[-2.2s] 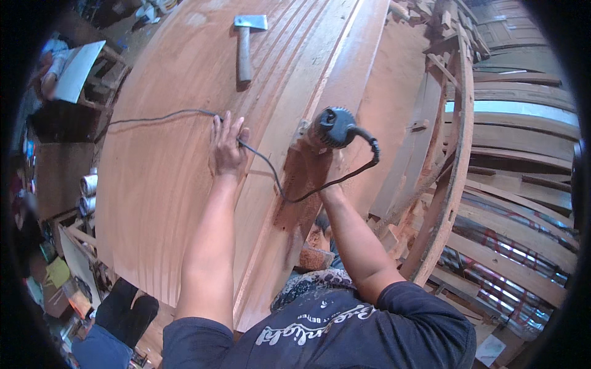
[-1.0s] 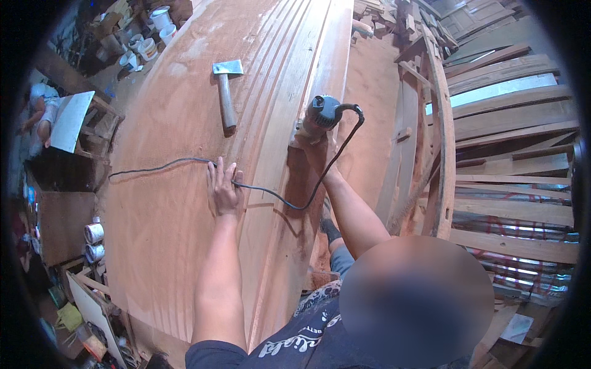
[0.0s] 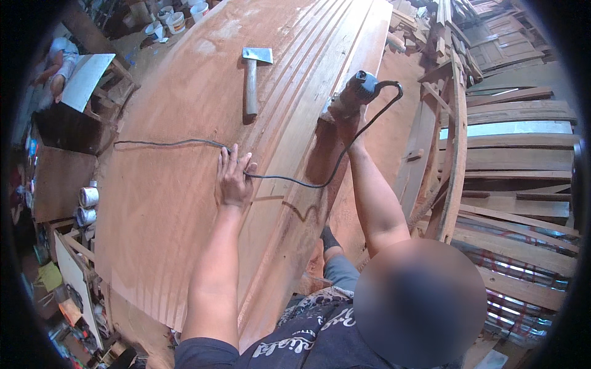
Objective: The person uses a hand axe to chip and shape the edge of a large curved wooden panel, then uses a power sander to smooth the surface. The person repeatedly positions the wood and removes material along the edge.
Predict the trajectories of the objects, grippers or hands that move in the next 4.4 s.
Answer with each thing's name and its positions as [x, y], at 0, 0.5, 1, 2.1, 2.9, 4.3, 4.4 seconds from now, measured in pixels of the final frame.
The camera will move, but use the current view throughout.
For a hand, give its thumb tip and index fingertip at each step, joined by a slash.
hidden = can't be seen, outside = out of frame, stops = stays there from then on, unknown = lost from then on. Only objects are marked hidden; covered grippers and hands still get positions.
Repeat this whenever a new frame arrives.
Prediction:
corded handheld trim router: [355, 94] [358, 80] [363, 71] [366, 63] [372, 49] [374, 32] [373, 33]
left hand: [255, 164]/[249, 154] [252, 157]/[250, 148] [269, 127]/[266, 115] [295, 80]/[296, 73] [310, 118]/[307, 108] [300, 127]/[299, 118] [300, 125]/[299, 116]
right hand: [333, 107]/[349, 99] [332, 98]/[350, 86] [337, 88]/[349, 78] [346, 79]/[353, 72] [350, 61]/[355, 59] [361, 42]/[372, 40] [362, 40]/[372, 38]

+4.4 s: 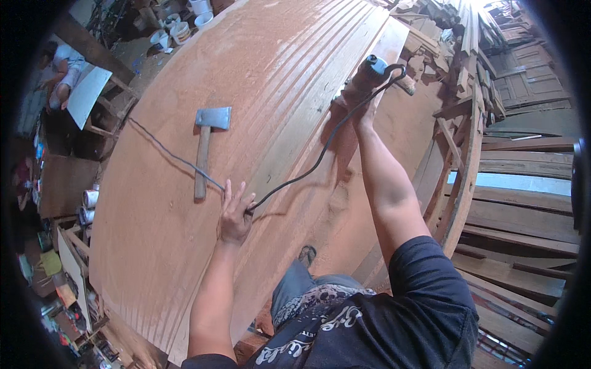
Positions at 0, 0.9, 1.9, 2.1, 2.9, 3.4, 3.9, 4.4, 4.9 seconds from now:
corded handheld trim router: [368, 75] [382, 59] [386, 44] [386, 42] [394, 34] [401, 34] [403, 33] [404, 25] [405, 20]
left hand: [253, 200]/[253, 190] [330, 110]/[332, 102] [328, 119]/[328, 112] [326, 121]/[327, 112] [346, 47]/[348, 40] [367, 50]/[365, 44] stops
right hand: [350, 85]/[366, 80] [358, 70]/[370, 62] [362, 57]/[368, 52] [364, 54]/[371, 49] [373, 43]/[383, 38] [385, 39]/[396, 35] [388, 38]/[394, 36] [390, 31]/[399, 27] [391, 26]/[400, 22]

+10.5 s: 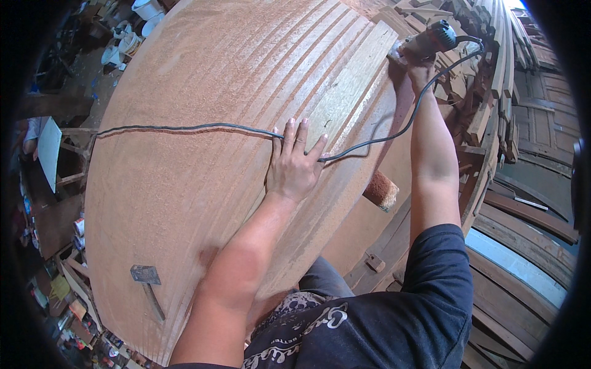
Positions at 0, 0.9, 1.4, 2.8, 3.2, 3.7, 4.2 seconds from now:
corded handheld trim router: hidden hidden hidden [430, 37] [432, 119] [328, 321] [197, 258]

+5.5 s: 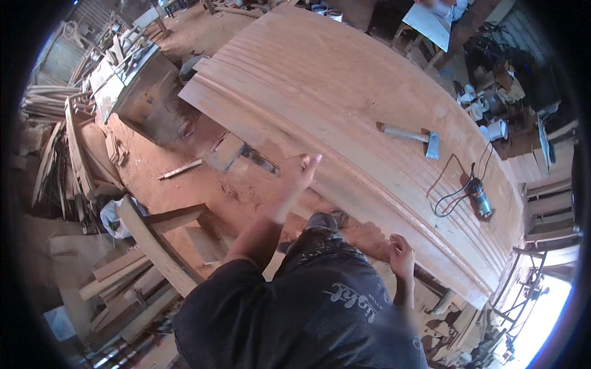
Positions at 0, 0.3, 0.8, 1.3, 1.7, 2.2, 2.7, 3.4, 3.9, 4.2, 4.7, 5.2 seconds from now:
hand axe with wooden handle: [413, 137] [413, 137] [413, 137] [413, 137] [413, 137] [413, 137] [413, 137] [413, 137] [413, 137] [426, 151] [363, 103] [249, 89]
long pale wooden strip: [369, 170] [369, 170] [369, 170] [369, 170] [369, 170] [373, 164] [352, 141] [326, 147] [323, 193] [315, 202] [301, 136] [241, 104]
left hand: [317, 156]/[308, 167] [250, 162]/[243, 162] [227, 121]/[222, 120] [205, 71]/[194, 71] [206, 65]/[205, 73] [197, 47]/[192, 59] [170, 38]/[169, 44] [178, 77]/[179, 81] [164, 102]/[165, 112] [159, 113]/[156, 121] [198, 97]/[201, 93] [198, 111]/[207, 93]
right hand: [391, 242]/[394, 236] [361, 242]/[367, 232] [338, 255]/[340, 253] [335, 201]/[327, 203] [329, 201]/[318, 203] [324, 200]/[313, 204] [325, 195]/[316, 200] [325, 165]/[323, 182] [395, 129]/[401, 146] [409, 146]/[411, 153] [353, 129]/[352, 134] [245, 120]/[251, 119]

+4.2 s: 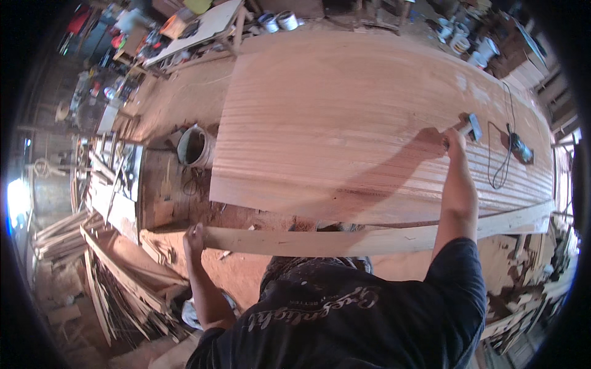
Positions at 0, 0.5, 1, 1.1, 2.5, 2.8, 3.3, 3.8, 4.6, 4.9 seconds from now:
hand axe with wooden handle: [464, 131] [439, 154] [324, 194] [309, 193] [206, 179] [212, 183] [282, 223] [350, 288] [379, 304] [410, 319]
long pale wooden strip: [411, 239] [381, 194] [319, 203] [308, 202] [276, 175] [290, 180] [353, 174] [406, 181] [482, 218] [482, 218]
left hand: [198, 225]/[200, 232] [226, 185]/[225, 179] [238, 202]/[236, 179] [237, 200]/[235, 181] [232, 159]/[231, 170] [232, 160]/[233, 170] [238, 161]/[231, 157] [232, 137]/[220, 141] [425, 202]/[415, 195] [451, 206]/[449, 194]
right hand: [445, 129]/[447, 134] [431, 173]/[429, 175] [332, 215]/[335, 210] [322, 217]/[325, 212] [239, 192]/[250, 179] [241, 195]/[254, 185] [294, 238]/[304, 232] [339, 289]/[342, 291] [369, 298]/[364, 301] [392, 319]/[389, 310]

